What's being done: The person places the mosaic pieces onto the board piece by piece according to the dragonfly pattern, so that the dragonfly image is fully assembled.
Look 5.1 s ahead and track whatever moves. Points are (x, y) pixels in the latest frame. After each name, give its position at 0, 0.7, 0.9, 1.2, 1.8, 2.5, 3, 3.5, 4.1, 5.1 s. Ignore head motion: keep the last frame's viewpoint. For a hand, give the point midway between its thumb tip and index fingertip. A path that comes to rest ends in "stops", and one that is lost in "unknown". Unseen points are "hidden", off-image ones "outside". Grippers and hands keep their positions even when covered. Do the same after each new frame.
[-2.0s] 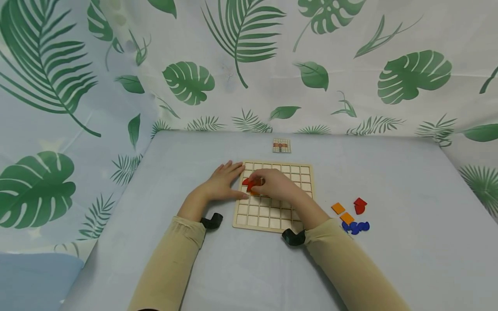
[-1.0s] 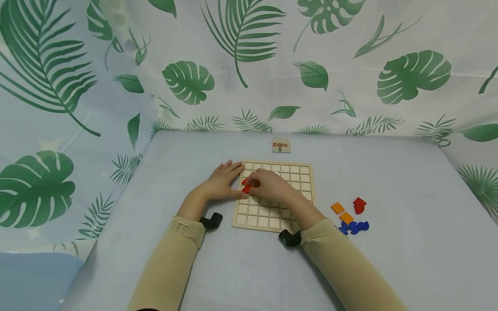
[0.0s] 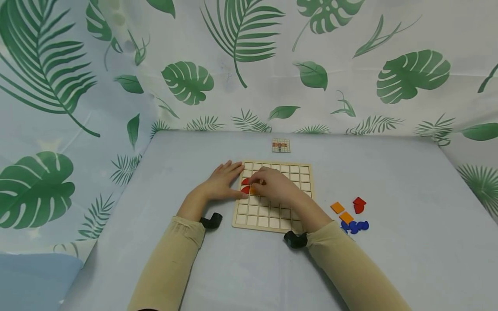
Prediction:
orange square tile: (337, 207) (337, 207) (337, 207) (337, 207) (337, 207) (337, 207) (337, 203) (338, 200) (330, 185) (291, 180)
right hand: (259, 184) (296, 181) (317, 180) (342, 183) (355, 193) (346, 206) (346, 203) (348, 201) (340, 186) (302, 181)

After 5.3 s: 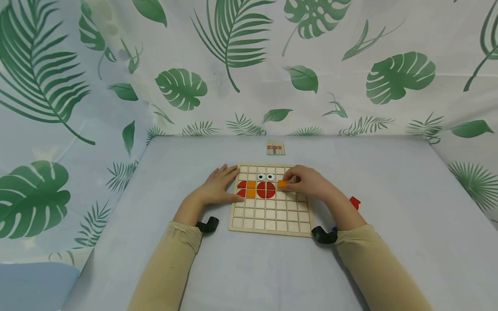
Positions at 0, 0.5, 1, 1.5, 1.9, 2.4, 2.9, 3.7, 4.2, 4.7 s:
red quarter-circle tile: (355, 201) (355, 201) (355, 201) (355, 201) (355, 201) (355, 201) (355, 201) (351, 196) (351, 191) (350, 189)
right hand: (292, 184) (291, 186) (290, 185) (291, 184) (309, 172) (346, 180) (359, 193) (358, 196) (359, 190) (355, 190)

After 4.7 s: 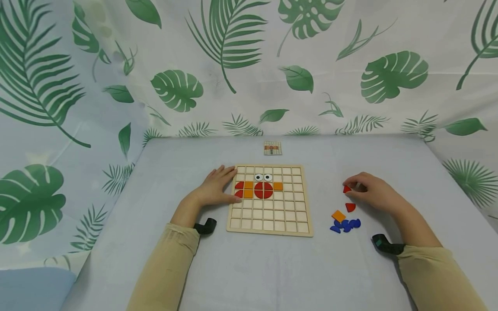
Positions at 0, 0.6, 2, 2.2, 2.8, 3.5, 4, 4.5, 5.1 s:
red quarter-circle tile: (347, 188) (347, 185) (294, 182) (290, 184) stops
right hand: (352, 189) (353, 188) (301, 182) (296, 184) (293, 186) (296, 184) (325, 186) (349, 200) (344, 213)

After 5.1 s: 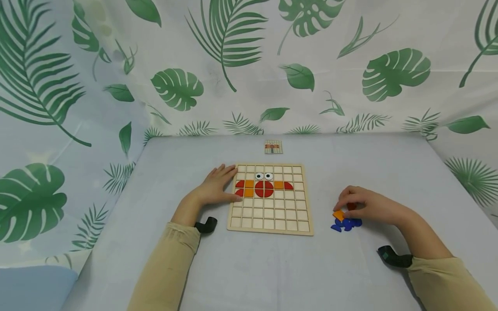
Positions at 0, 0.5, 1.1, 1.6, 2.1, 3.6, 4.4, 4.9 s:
orange square tile: (338, 214) (338, 209) (335, 196) (313, 187) (294, 183) (279, 193) stops
right hand: (345, 212) (345, 210) (344, 197) (322, 187) (304, 185) (288, 193) (307, 184) (349, 195)

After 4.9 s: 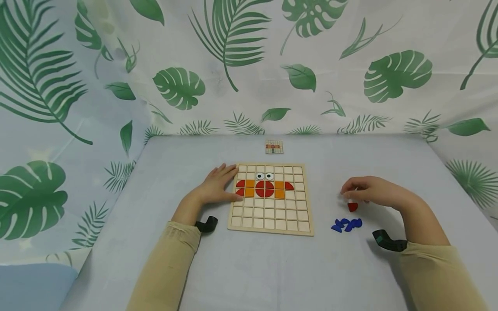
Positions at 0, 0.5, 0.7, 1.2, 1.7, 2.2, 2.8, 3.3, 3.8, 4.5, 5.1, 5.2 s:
red quarter-circle tile: (352, 206) (351, 206) (345, 205) (343, 204) (343, 203) (343, 202) (336, 197) (313, 191) (293, 191) (288, 194) stops
right hand: (350, 195) (364, 200) (357, 199) (348, 203) (348, 203) (348, 202) (343, 198) (319, 192) (300, 192) (295, 193) stops

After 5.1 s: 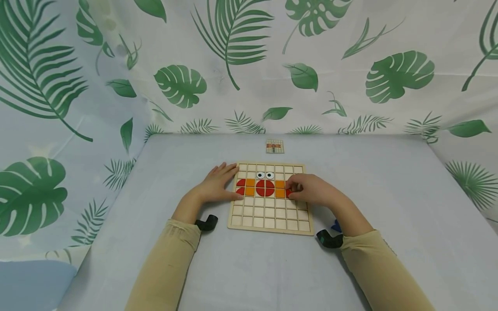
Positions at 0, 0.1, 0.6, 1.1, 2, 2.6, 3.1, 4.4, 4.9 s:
blue semicircle tile: (359, 222) (359, 222) (359, 222) (359, 222) (358, 222) (345, 211) (346, 207) (320, 191) (287, 187)
right hand: (295, 192) (295, 192) (297, 190) (324, 189) (366, 219) (352, 209) (350, 207) (327, 194) (294, 189)

